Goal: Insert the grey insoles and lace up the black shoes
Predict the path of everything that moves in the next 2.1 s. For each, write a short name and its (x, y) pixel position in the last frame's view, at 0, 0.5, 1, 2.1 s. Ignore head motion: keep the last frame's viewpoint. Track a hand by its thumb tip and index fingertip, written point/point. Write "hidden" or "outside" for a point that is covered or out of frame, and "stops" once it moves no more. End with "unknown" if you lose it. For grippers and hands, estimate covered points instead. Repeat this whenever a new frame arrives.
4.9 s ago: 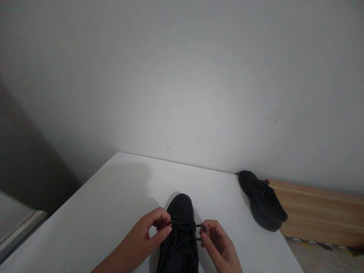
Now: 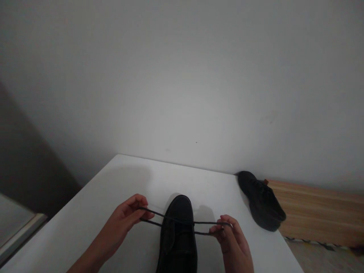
black shoelace: (180, 223) (178, 224) (178, 231) (184, 222)
left hand: (148, 207)/(147, 207) (144, 230)/(143, 232) (166, 234)/(159, 251) (170, 217)/(172, 221)
right hand: (226, 222)/(221, 219) (232, 232)/(228, 229) (204, 244)/(199, 250) (201, 219)/(199, 223)

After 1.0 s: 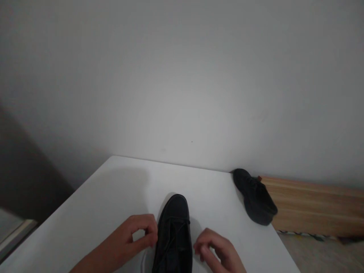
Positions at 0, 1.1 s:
black shoelace: (176, 229) (182, 221)
left hand: (164, 233)/(158, 249) (169, 216)/(171, 220)
right hand: (202, 241)/(198, 247) (199, 218)/(197, 221)

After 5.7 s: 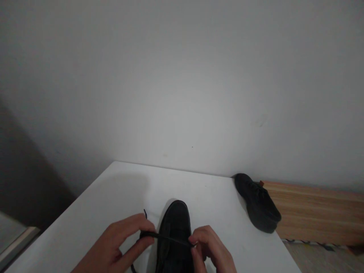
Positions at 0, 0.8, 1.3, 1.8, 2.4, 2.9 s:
black shoelace: (166, 238) (104, 223) (91, 229) stops
left hand: (148, 236)/(151, 235) (106, 214)/(101, 220) outside/(174, 227) (175, 223)/(178, 229) (174, 218)/(178, 222) (175, 218)/(178, 220)

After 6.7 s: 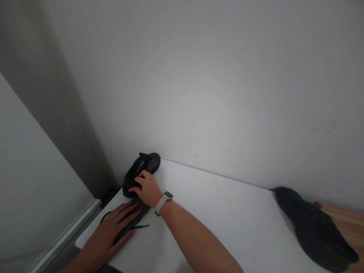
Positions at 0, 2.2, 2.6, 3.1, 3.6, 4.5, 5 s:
black leather shoe: (316, 231) (208, 248) (208, 241) (210, 247) stops
grey insole: (121, 226) (146, 220) stops
black shoelace: (314, 211) (314, 211) (211, 241) (213, 247) (213, 246) (215, 249) (216, 250)
left hand: (131, 231)/(141, 211) (204, 249)/(211, 252) (208, 251)/(209, 254) (210, 251)/(213, 256) (211, 253)/(214, 248) (208, 253)/(212, 246) (210, 255)/(216, 246)
right hand: (127, 188)/(132, 184) (231, 267)/(230, 252) (219, 265)/(218, 248) (224, 261)/(221, 257) (222, 258)/(220, 256) (223, 259)/(221, 258) (223, 258)/(223, 259)

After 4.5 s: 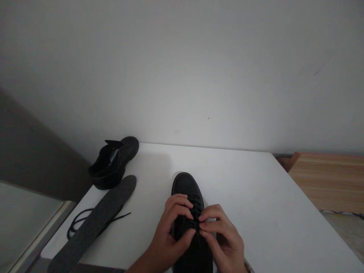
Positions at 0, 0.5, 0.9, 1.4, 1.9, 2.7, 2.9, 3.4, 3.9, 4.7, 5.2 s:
black shoelace: (196, 222) (197, 223) (197, 223) (197, 224) (198, 224) (198, 225) (198, 224) (196, 228) (189, 212) stops
left hand: (190, 227)/(192, 221) (191, 228)/(196, 219) (192, 228)/(194, 224) (188, 226)/(193, 225) (188, 226)/(192, 225) (188, 224)/(191, 226) (191, 226)/(191, 227) (190, 233)/(188, 236) (140, 232)/(150, 261) (179, 217)/(177, 223) (177, 216)/(178, 222)
right hand: (204, 230)/(200, 231) (204, 229)/(203, 232) (204, 229)/(201, 231) (203, 230)/(200, 233) (213, 230)/(207, 233) (224, 236)/(213, 229) (211, 233)/(203, 223) (204, 233)/(195, 231) (242, 220)/(240, 227) (204, 214)/(203, 222) (207, 216)/(205, 224)

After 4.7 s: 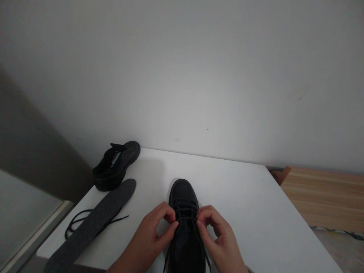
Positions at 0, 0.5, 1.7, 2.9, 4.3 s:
left hand: (176, 221)/(174, 226) (175, 219)/(175, 225) (172, 222)/(173, 222) (179, 227)/(178, 217) (174, 218)/(175, 222)
right hand: (199, 219)/(198, 227) (202, 221)/(200, 229) (207, 222)/(207, 228) (192, 232)/(197, 227) (204, 218)/(203, 224)

